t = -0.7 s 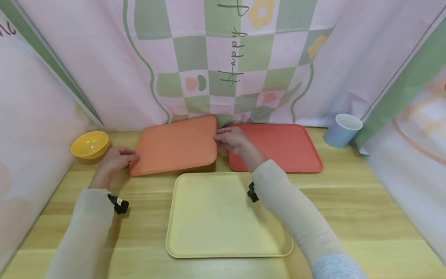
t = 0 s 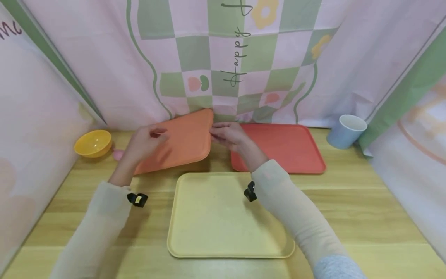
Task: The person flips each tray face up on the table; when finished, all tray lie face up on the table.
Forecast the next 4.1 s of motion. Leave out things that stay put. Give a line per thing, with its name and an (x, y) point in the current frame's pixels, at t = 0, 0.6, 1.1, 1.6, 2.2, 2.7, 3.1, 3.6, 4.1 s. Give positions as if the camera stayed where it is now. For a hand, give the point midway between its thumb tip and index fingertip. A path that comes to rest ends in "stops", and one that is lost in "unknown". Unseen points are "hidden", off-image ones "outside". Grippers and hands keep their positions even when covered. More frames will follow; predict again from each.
orange tray: (177, 143) (174, 140) (172, 138) (169, 139) (178, 123) (163, 123) (156, 120) (147, 116) (152, 122)
left hand: (176, 132) (196, 129) (201, 138) (206, 144) (201, 127) (184, 102) (163, 90) (137, 82) (120, 93)
right hand: (219, 128) (213, 124) (209, 122) (209, 121) (212, 116) (213, 122) (212, 125) (212, 128) (214, 134)

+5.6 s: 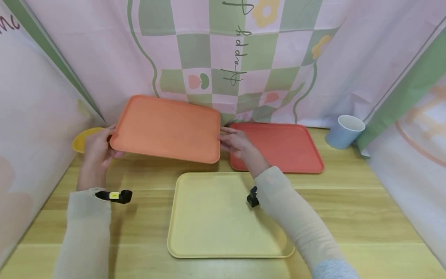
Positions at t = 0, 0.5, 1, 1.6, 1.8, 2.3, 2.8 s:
orange tray: (169, 129) (177, 136) (179, 139) (181, 143) (180, 144) stops
left hand: (129, 126) (141, 137) (144, 142) (146, 147) stops
right hand: (228, 131) (233, 131) (234, 133) (233, 136) (232, 137) (230, 139) (229, 141)

